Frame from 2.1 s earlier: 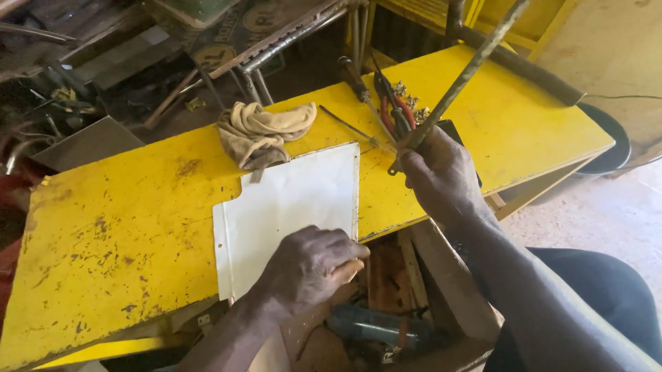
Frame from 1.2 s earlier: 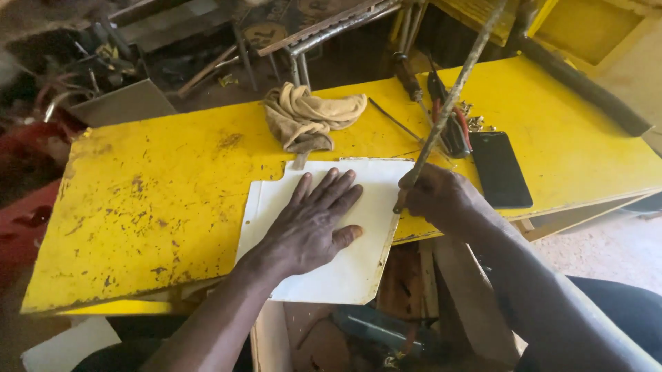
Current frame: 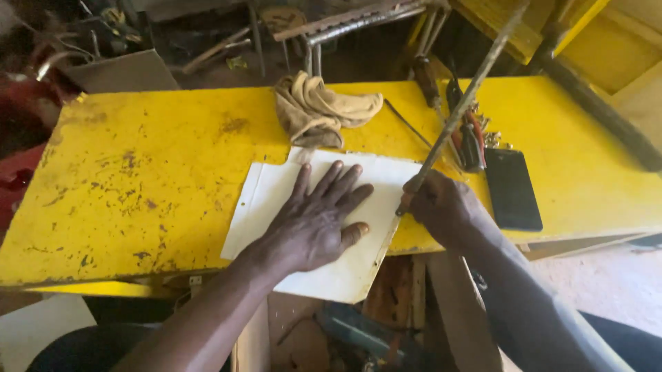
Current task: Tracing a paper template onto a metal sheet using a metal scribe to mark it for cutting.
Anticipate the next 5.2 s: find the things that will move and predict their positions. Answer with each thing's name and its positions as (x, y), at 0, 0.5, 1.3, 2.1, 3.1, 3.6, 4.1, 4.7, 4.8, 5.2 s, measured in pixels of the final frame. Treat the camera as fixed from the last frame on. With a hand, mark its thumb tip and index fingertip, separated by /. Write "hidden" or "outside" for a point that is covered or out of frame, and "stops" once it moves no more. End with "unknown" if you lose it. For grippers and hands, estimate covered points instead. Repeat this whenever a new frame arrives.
long hacksaw blade: (461, 106) (470, 120) (440, 128) (470, 134) (443, 139) (467, 126) (469, 124) (459, 131) (459, 139) (467, 129)
right hand: (405, 198)/(409, 193) (404, 203)/(409, 196) (383, 231)/(395, 223) (393, 235)/(405, 231) (391, 236)/(399, 227) (395, 229)/(403, 219) (402, 213)/(410, 205) (399, 218)/(407, 212) (399, 219)/(408, 209) (400, 224)/(409, 214)

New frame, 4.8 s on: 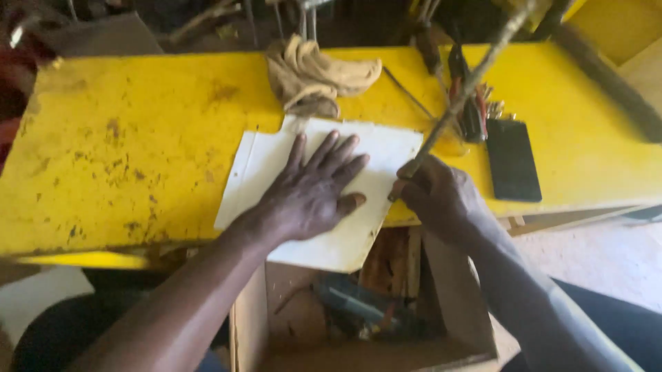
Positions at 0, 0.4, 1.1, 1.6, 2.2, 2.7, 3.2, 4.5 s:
white notched metal sheet: (321, 192) (317, 200) (319, 194) (319, 191) (315, 193) (307, 203) (299, 210) (282, 208)
long hacksaw blade: (461, 99) (470, 89) (448, 102) (441, 94) (503, 77) (519, 73) (533, 85) (550, 80)
left hand: (366, 199)/(363, 160) (364, 203)/(361, 164) (366, 198)/(364, 159) (368, 196)/(364, 156) (352, 209)/(359, 166) (370, 193)/(372, 163) (362, 205)/(375, 175) (359, 250)/(369, 184)
right hand: (396, 185)/(406, 175) (397, 191)/(407, 181) (396, 191)/(400, 176) (390, 189)/(396, 170) (413, 162)/(417, 157) (438, 155)/(432, 144) (434, 162)/(438, 152) (433, 162)/(434, 154)

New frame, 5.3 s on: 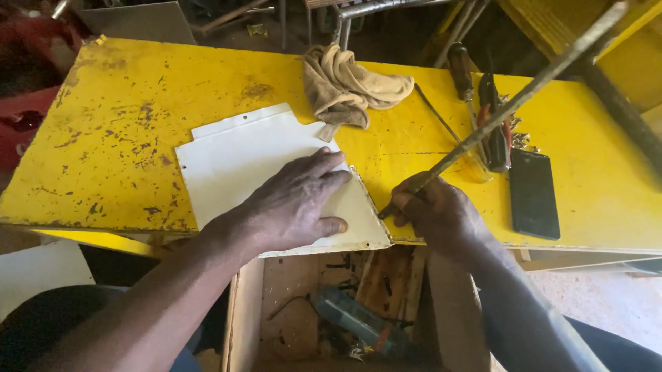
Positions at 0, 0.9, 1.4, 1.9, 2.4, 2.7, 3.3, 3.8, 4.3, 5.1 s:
white notched metal sheet: (277, 184) (300, 183) (305, 178) (305, 172) (306, 168) (305, 168) (306, 165) (305, 168) (313, 175) (313, 175)
long hacksaw blade: (502, 114) (477, 92) (448, 122) (493, 118) (493, 105) (496, 105) (493, 116) (528, 105) (514, 46) (481, 130)
beige rag: (350, 85) (350, 85) (350, 85) (350, 85) (350, 85) (350, 85) (350, 85) (350, 85) (350, 85) (310, 96)
left hand: (350, 227)/(348, 176) (366, 221)/(364, 176) (368, 210)/(367, 163) (375, 203)/(371, 152) (377, 200)/(371, 147) (372, 201)/(369, 148) (375, 199)/(371, 148) (374, 199)/(371, 149) (353, 135)/(351, 113) (264, 50)/(270, 60)
right hand: (400, 194)/(396, 193) (397, 186)/(394, 180) (384, 211)/(382, 204) (389, 217)/(389, 207) (388, 211)/(389, 201) (385, 202)/(388, 198) (385, 201)/(387, 191) (389, 194)/(388, 186) (423, 190)/(411, 193) (440, 214)/(441, 211)

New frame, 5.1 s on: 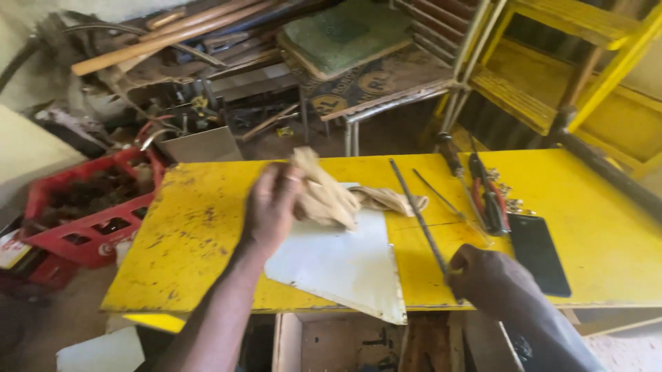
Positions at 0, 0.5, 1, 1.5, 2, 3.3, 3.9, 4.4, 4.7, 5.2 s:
white notched metal sheet: (339, 253) (339, 253) (325, 225) (340, 245) (326, 228) (332, 248) (340, 246) (313, 261) (321, 251) (313, 256)
long hacksaw blade: (424, 227) (465, 241) stops
beige rag: (329, 196) (379, 221) (304, 259) (409, 174) (318, 279) (414, 327) outside (396, 294) (309, 347) outside
left hand: (295, 173)/(299, 175) (316, 202)/(331, 199) (275, 239)/(293, 245) (305, 247)/(299, 237) (316, 247)/(309, 228) (318, 230)/(316, 201) (323, 228)/(319, 202) (297, 240)/(291, 215) (292, 237)/(295, 210) (286, 232)/(288, 208)
right hand: (453, 278)/(454, 275) (389, 232)/(389, 204) (323, 265)/(315, 226) (428, 186)/(431, 167) (314, 279)/(310, 242) (408, 315)/(396, 292) outside (373, 246)/(379, 230) (293, 329)/(296, 299) (411, 334)/(403, 319)

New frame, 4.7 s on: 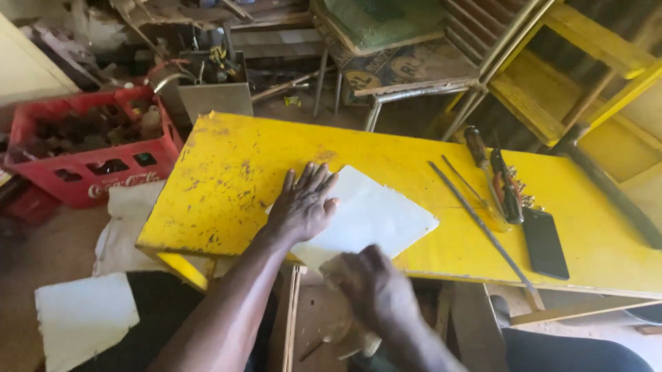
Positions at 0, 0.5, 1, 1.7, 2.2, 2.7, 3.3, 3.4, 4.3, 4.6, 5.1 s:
white notched metal sheet: (357, 217) (349, 220) (356, 220) (363, 248) (362, 272) (370, 291) (365, 283) (367, 283) (362, 279) (348, 292) (347, 290)
long hacksaw blade: (481, 224) (481, 224) (481, 224) (481, 224) (481, 224) (481, 224) (481, 224) (481, 224) (481, 224) (484, 225) (515, 204)
beige rag: (346, 300) (320, 352) (310, 361) (415, 361) outside outside (597, 323) (526, 294) (554, 308) (566, 277) (566, 277)
left hand: (336, 199)/(336, 175) (331, 194)/(330, 172) (339, 195)/(338, 171) (369, 258)/(365, 224) (311, 283)/(302, 289) (327, 303)/(314, 295) (326, 298)/(312, 294) (328, 302)/(317, 290) (319, 308)/(305, 302) (302, 326)/(288, 306) (304, 322)/(289, 310)
right hand: (330, 283)/(333, 257) (424, 301)/(417, 288) outside (390, 291)/(375, 305) (404, 308)/(397, 318) (450, 294)/(435, 294) (510, 255)/(520, 229) (469, 238)/(470, 219) (506, 235)/(489, 214) (513, 245)/(505, 222) (544, 258)/(541, 255)

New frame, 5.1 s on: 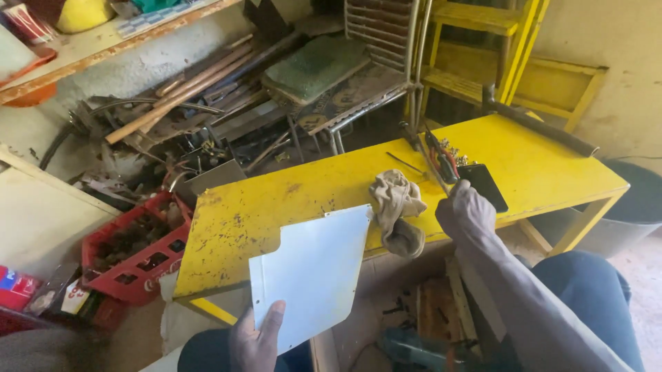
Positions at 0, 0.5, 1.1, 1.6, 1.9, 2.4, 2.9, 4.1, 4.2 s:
white notched metal sheet: (310, 274) (323, 280) (325, 278) (329, 278) (329, 279) (328, 280) (331, 281) stops
long hacksaw blade: (434, 167) (373, 204) (378, 199) (372, 204) (367, 204) (378, 202) (374, 213) (330, 218) (370, 205)
left hand: (278, 302)/(275, 302) (291, 304)/(282, 301) (292, 307)/(279, 305) (294, 306)/(286, 314) (295, 306)/(287, 314) (297, 307)/(288, 306) (301, 305)/(289, 297) (307, 299)/(292, 294) (302, 303)/(293, 299)
right hand: (454, 199)/(458, 198) (399, 231)/(388, 220) (416, 244)/(412, 235) (404, 244)/(402, 240) (400, 243)/(397, 242) (407, 234)/(401, 219) (409, 243)/(401, 227) (360, 259)/(354, 237) (392, 238)/(380, 217)

